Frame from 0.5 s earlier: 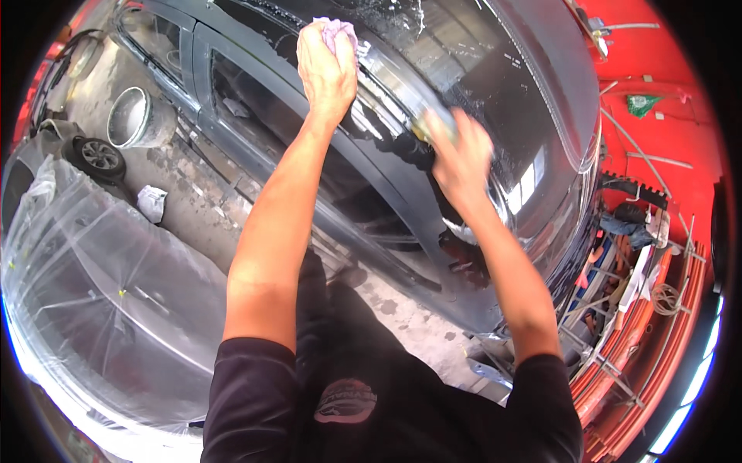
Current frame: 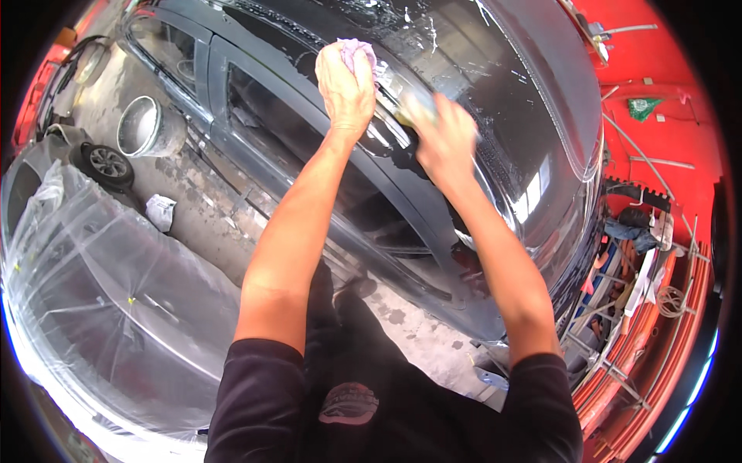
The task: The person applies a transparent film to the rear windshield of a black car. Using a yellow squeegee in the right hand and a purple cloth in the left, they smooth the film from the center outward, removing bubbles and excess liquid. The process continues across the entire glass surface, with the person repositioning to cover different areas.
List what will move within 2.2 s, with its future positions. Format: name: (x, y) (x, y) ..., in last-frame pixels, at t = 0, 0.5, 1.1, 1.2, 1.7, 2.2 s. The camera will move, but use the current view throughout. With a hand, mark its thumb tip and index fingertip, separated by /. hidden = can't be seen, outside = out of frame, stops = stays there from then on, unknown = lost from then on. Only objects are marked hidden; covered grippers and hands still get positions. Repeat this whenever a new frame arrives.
purple cloth: (357, 56) (315, 29) (320, 32) (311, 34) (303, 29) (295, 29)
yellow and grey squeegee block: (415, 112) (405, 94) (364, 41) (386, 66) (351, 42) (353, 26)
left hand: (360, 52)/(346, 45) (325, 17)/(308, 11) (322, 21)/(309, 21) (317, 24)/(304, 24) (307, 29)/(292, 20) (297, 26)/(281, 18)
right hand: (434, 137)/(418, 104) (423, 123)/(404, 87) (384, 76)/(364, 41) (402, 96)/(384, 62) (372, 72)/(352, 41) (353, 34)/(336, 12)

